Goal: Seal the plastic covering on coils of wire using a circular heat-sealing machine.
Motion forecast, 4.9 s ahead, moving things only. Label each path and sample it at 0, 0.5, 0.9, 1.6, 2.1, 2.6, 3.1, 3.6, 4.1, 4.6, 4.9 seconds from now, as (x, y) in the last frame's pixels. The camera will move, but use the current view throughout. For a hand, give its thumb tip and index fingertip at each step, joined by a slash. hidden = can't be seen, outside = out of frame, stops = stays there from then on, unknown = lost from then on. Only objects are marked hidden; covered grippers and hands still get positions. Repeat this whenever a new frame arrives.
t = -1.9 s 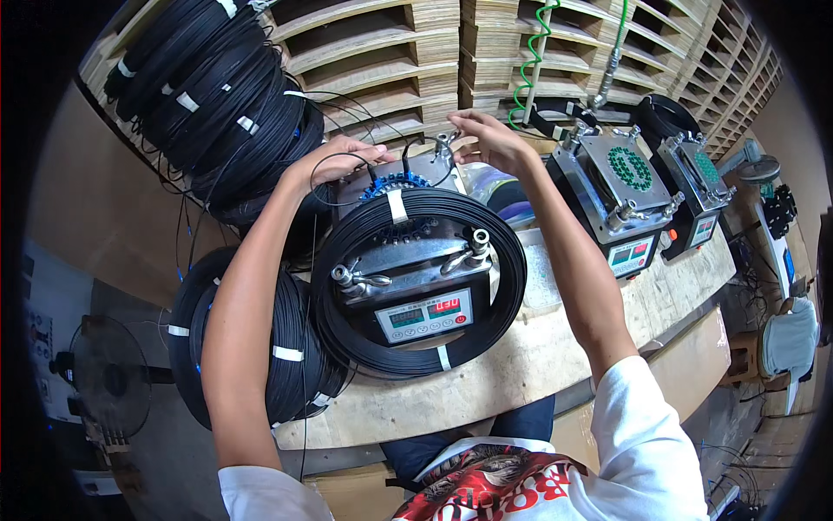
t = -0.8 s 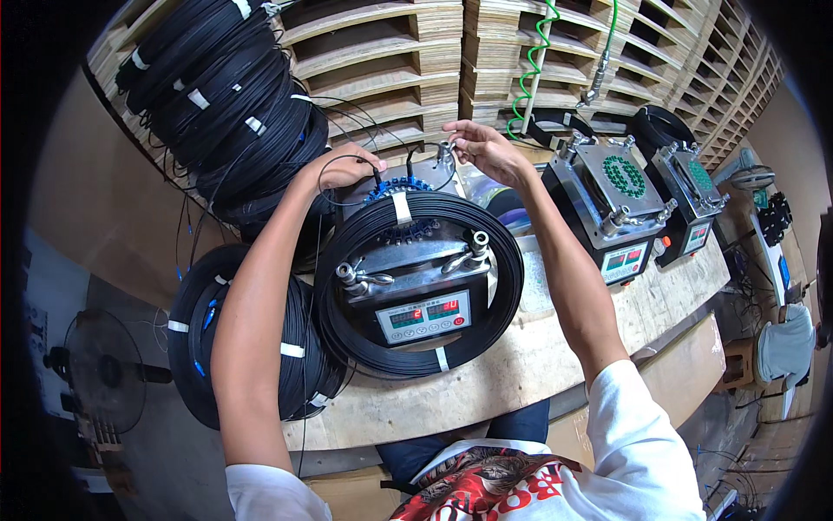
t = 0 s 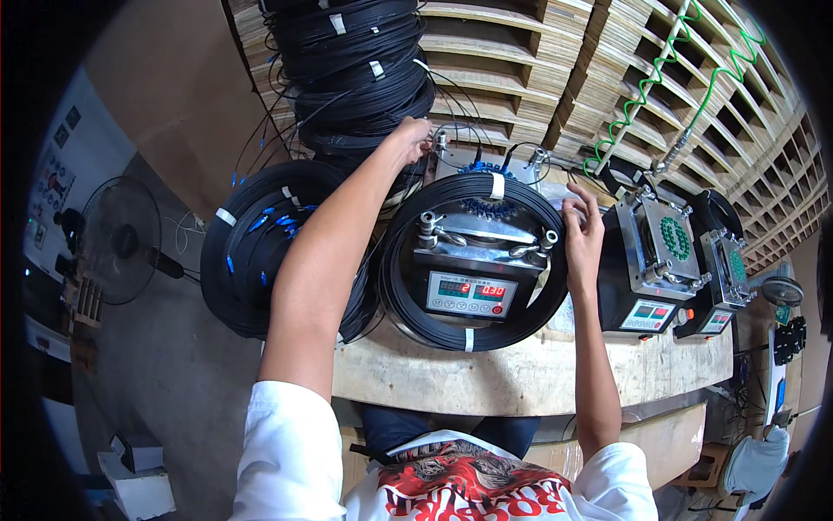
metal clamp lever: (446, 236) (446, 236) (446, 236) (446, 236) (420, 242) stops
left hand: (429, 125)/(438, 132) (425, 127)/(422, 135) (410, 125)/(422, 135) (403, 142)/(407, 128) (426, 246)/(412, 250) (413, 246)/(403, 231) (402, 244)/(392, 233) (406, 246)/(400, 234) (409, 246)/(396, 232) (401, 245)/(399, 237) (396, 244)/(396, 239)
right hand: (564, 204)/(564, 188) (569, 214)/(570, 197) (574, 215)/(577, 199) (578, 214)/(577, 200) (571, 216)/(569, 204) (573, 217)/(567, 207) (571, 218)/(564, 210) stops

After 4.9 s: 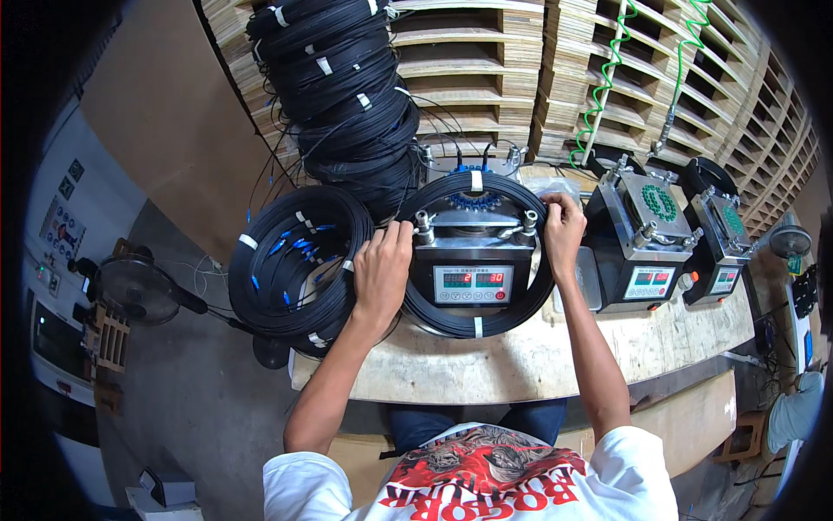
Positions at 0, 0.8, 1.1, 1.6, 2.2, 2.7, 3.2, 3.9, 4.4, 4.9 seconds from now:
metal clamp lever: (512, 232) (534, 243) (546, 236) stops
left hand: (404, 242)/(404, 237) (422, 235)/(404, 223) (421, 227)/(410, 202) (409, 236)/(411, 204) (405, 238)/(410, 204) (401, 246)/(409, 203) (410, 244)/(413, 211) (405, 220)/(398, 210) (399, 139)/(400, 152) (416, 141)/(414, 154)
right hand: (556, 204)/(547, 199) (526, 253)/(531, 240) (544, 242)/(545, 237) (545, 238)/(548, 234) (502, 286)/(511, 267) (494, 292)/(498, 275) (528, 263)/(537, 252) (556, 223)/(556, 226) (521, 140)/(519, 148) (519, 145)/(524, 162)

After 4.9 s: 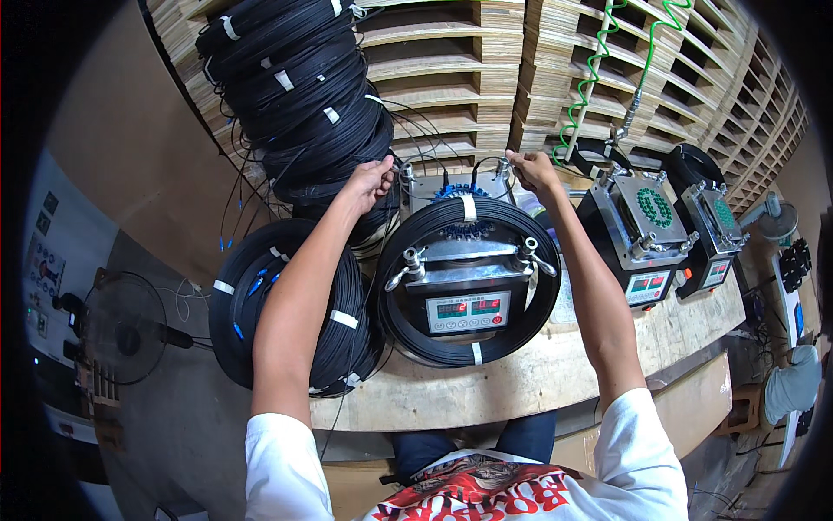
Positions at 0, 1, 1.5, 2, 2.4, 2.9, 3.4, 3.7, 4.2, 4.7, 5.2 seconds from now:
left hand: (393, 153)/(392, 168) (392, 174)/(390, 180) (394, 153)/(391, 167) (431, 175)/(401, 165) (427, 184)/(400, 174) (424, 172)/(390, 167) (428, 159)/(385, 159) (413, 157)/(376, 157) (375, 158)/(375, 172) (391, 181)/(394, 185) (400, 191)/(402, 187)
right hand: (505, 151)/(511, 169) (510, 161)/(511, 168) (500, 169)/(510, 159) (497, 166)/(508, 160) (483, 173)/(501, 162) (489, 160)/(504, 152) (511, 145)/(506, 155) (519, 143)/(509, 149) (513, 146)/(504, 145) (518, 147)/(507, 160) (517, 153)/(514, 165)

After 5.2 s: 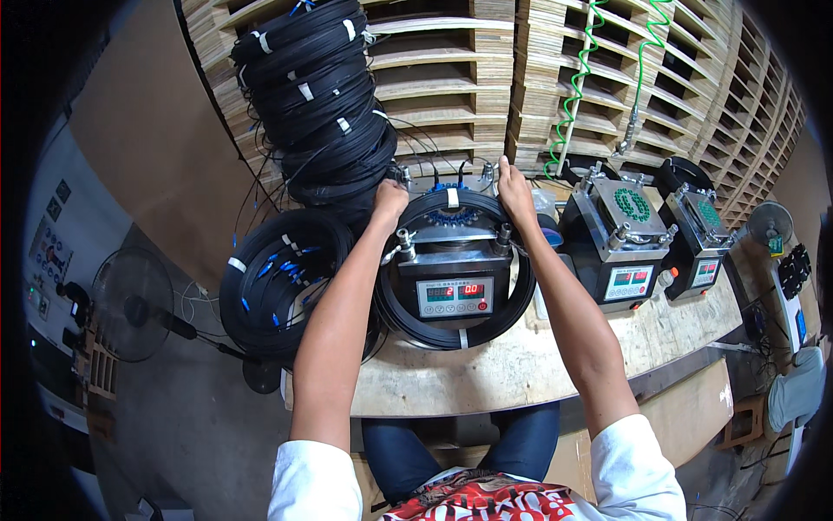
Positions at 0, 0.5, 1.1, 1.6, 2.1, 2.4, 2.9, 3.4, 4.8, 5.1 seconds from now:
left hand: (403, 194)/(404, 191) (405, 175)/(401, 181) (405, 174)/(404, 183) (405, 173)/(394, 180) (400, 170)/(380, 164) (402, 168)/(382, 161) (398, 167)/(385, 163) (400, 177)/(386, 163) (402, 185)/(397, 169) (406, 181)/(403, 172)

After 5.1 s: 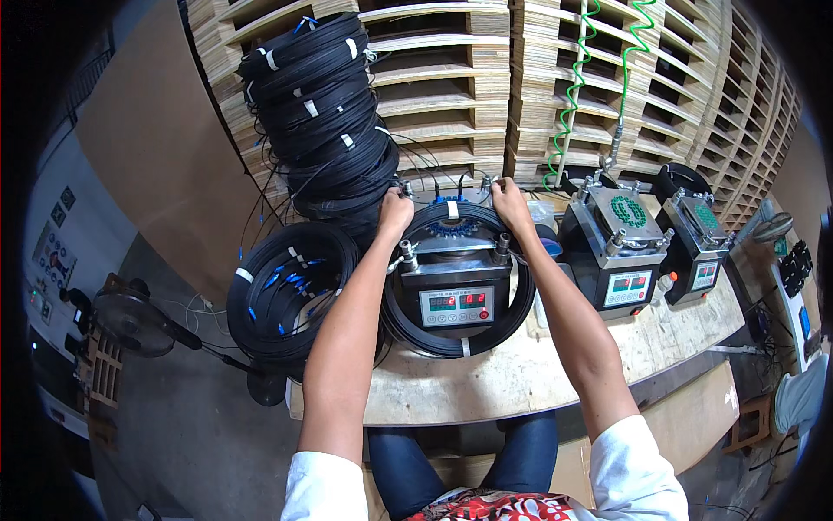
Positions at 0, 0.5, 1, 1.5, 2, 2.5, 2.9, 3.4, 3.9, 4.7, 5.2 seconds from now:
left hand: (402, 196)/(399, 187) (397, 194)/(393, 187) (407, 190)/(397, 195) (400, 205)/(395, 192) (403, 202)/(394, 186) (402, 194)/(388, 188) (393, 185)/(392, 186) (387, 165)/(385, 178) (419, 192)/(387, 175) (402, 206)/(393, 176) (401, 198)/(400, 180)
right hand: (491, 183)/(496, 179) (493, 181)/(493, 176) (493, 188)/(493, 181) (492, 187)/(492, 187) (495, 185)/(495, 181) (495, 187)/(492, 179) (498, 185)/(491, 175) (497, 182)/(492, 175) (495, 183)/(492, 177) (477, 197)/(477, 184) (480, 193)/(487, 181)

